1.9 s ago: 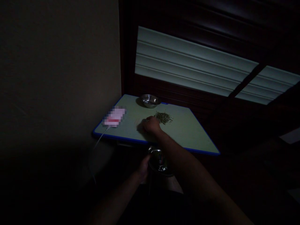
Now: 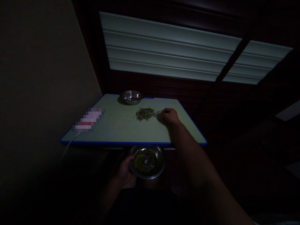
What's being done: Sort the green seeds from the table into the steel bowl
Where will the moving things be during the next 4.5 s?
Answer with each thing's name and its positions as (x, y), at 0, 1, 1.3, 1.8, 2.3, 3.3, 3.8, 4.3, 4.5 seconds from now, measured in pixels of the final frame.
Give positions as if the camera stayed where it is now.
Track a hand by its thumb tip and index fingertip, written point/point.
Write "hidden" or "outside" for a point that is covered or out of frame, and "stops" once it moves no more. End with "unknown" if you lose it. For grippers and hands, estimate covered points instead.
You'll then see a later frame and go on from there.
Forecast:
clear plastic lid: (159, 114) (156, 115) (154, 117) (158, 116) (157, 124) (136, 126) (130, 125) (124, 124) (125, 121)
right hand: (162, 114)/(161, 115) (157, 116)/(158, 117) (156, 118)/(156, 119) (161, 116)/(161, 117) (160, 126)/(161, 126) (138, 129)/(139, 130) unknown

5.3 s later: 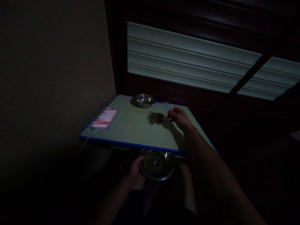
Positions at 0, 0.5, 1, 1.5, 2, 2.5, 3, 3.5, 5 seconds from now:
clear plastic lid: (167, 113) (169, 116) (166, 118) (165, 119) (165, 119) (165, 119) (163, 120) (165, 120) (170, 126)
right hand: (167, 112)/(171, 111) (171, 118)/(172, 116) (167, 120)/(168, 119) (166, 121)/(167, 120) (167, 120)/(167, 120) (166, 120)/(167, 120) (166, 121)/(167, 120) (166, 121)/(167, 121) (172, 129)/(177, 128)

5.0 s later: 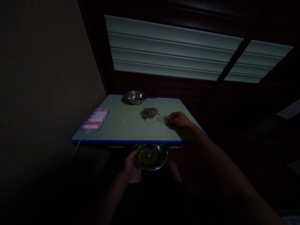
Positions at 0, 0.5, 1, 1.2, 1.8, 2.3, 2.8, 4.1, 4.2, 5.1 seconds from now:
clear plastic lid: (163, 119) (155, 118) (147, 123) (146, 125) (145, 133) (144, 136) (151, 115) (155, 113) stops
right hand: (165, 122)/(169, 120) (158, 123)/(160, 120) (152, 125)/(154, 123) (151, 128)/(153, 126) (152, 136)/(152, 135) (151, 139)/(152, 137) (155, 119)/(158, 118) (158, 114)/(159, 114) stops

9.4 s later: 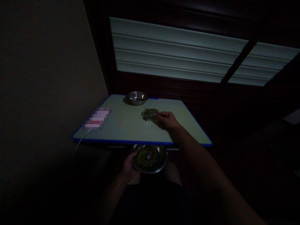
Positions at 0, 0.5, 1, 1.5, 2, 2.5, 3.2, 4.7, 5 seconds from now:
clear plastic lid: (152, 116) (150, 117) (150, 117) (150, 116) (151, 117) (153, 115) (149, 119) (149, 121) (150, 122)
right hand: (156, 117)/(155, 118) (155, 118)/(154, 119) (154, 118)/(153, 119) (154, 118)/(154, 119) (155, 118)/(154, 119) (155, 118)/(154, 118) (153, 122)/(152, 120) (154, 119)/(155, 121) (155, 123)/(155, 122)

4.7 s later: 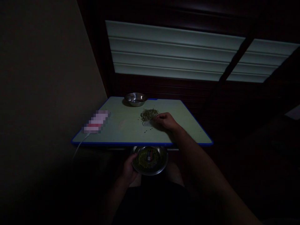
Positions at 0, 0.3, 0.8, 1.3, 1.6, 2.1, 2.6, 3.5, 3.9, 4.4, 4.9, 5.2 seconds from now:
clear plastic lid: (149, 122) (149, 124) (144, 131) (142, 137) (142, 137) (143, 138) (153, 111) (158, 113) (158, 115) (158, 115) (157, 117) (160, 115)
right hand: (154, 120)/(155, 122) (155, 124)/(154, 122) (149, 132)/(151, 130) (147, 137)/(148, 135) (147, 137)/(147, 135) (149, 138)/(149, 135) (156, 113)/(159, 110) (161, 115)/(162, 114) (161, 116)/(161, 116) (162, 116)/(162, 116) (161, 118)/(162, 118) (162, 117)/(162, 114)

